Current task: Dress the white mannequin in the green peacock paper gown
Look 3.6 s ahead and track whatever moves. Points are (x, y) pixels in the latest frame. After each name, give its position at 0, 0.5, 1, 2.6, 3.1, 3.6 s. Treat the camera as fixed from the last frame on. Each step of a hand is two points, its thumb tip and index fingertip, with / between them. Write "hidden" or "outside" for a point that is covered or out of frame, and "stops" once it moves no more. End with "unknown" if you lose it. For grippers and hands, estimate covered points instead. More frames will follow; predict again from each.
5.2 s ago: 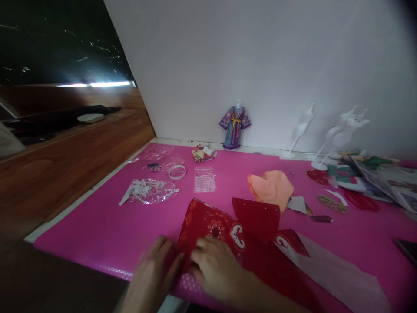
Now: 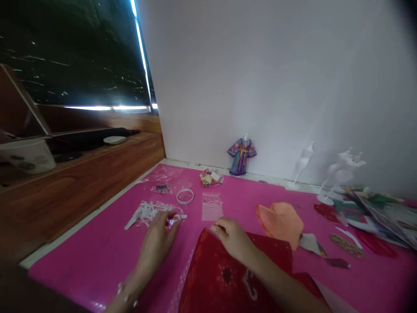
left hand: (180, 223)/(178, 218) (171, 210)/(170, 213) (178, 209)/(173, 213) unknown
right hand: (213, 228)/(213, 237) (180, 211)/(182, 211) (189, 211)/(188, 213) unknown

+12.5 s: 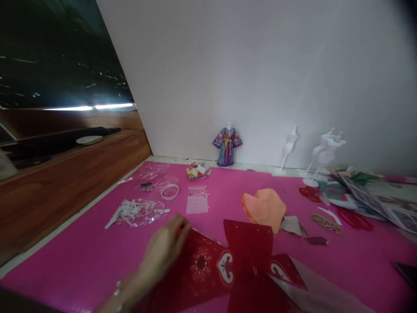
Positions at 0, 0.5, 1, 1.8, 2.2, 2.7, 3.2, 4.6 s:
red patterned doll gown: hidden hidden (237, 254) (238, 259) (238, 259) (234, 264) (248, 261) (236, 259)
thin white tape backing strip: (203, 234) hidden hidden (155, 218) (161, 226) (164, 231) (165, 221) (169, 212)
left hand: (189, 226)/(188, 233) (154, 208)/(155, 214) (148, 211)/(152, 208) (143, 216)/(148, 217) (152, 228)/(156, 231) (157, 237)/(164, 242) (159, 224)/(157, 230) (248, 250)/(251, 231)

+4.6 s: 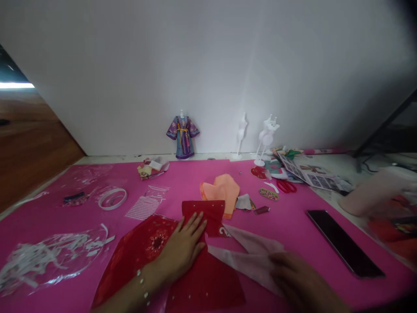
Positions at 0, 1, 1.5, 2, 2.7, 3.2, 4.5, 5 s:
red patterned doll gown: (199, 252) (205, 256) (205, 252) (204, 255) (197, 258) (204, 256) (215, 264) (220, 259)
left hand: (206, 242)/(209, 222) (196, 253)/(208, 239) (194, 282)/(209, 264) (203, 267)/(211, 235) (185, 304)/(196, 263) (200, 289)/(208, 252) (179, 284)/(186, 253) (153, 301)/(157, 264)
right hand: (278, 280)/(269, 279) (278, 256)/(270, 256) (282, 222)/(280, 225) (275, 255)/(264, 241) (290, 272)/(291, 274) (279, 259)/(268, 248) (279, 274)/(268, 251) (247, 281)/(237, 240)

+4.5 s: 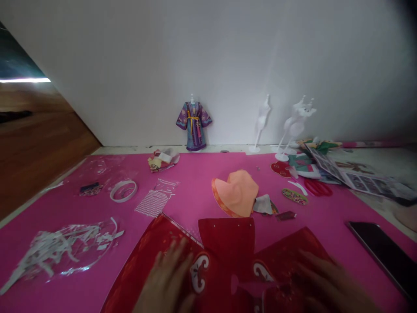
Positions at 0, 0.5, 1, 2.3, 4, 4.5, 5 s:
red patterned doll gown: (227, 271) (234, 268) (241, 267) (243, 251) (246, 185) stops
peach fabric piece: (237, 192) (237, 192) (237, 192) (237, 192) (213, 217) (229, 276) outside
left hand: (187, 290)/(194, 259) (161, 303)/(164, 267) unknown
right hand: (306, 295)/(294, 268) (265, 298)/(255, 252) (272, 297)/(260, 250) (265, 278)/(258, 259) (248, 210)/(244, 217) (295, 283)/(305, 298) (279, 311)/outside

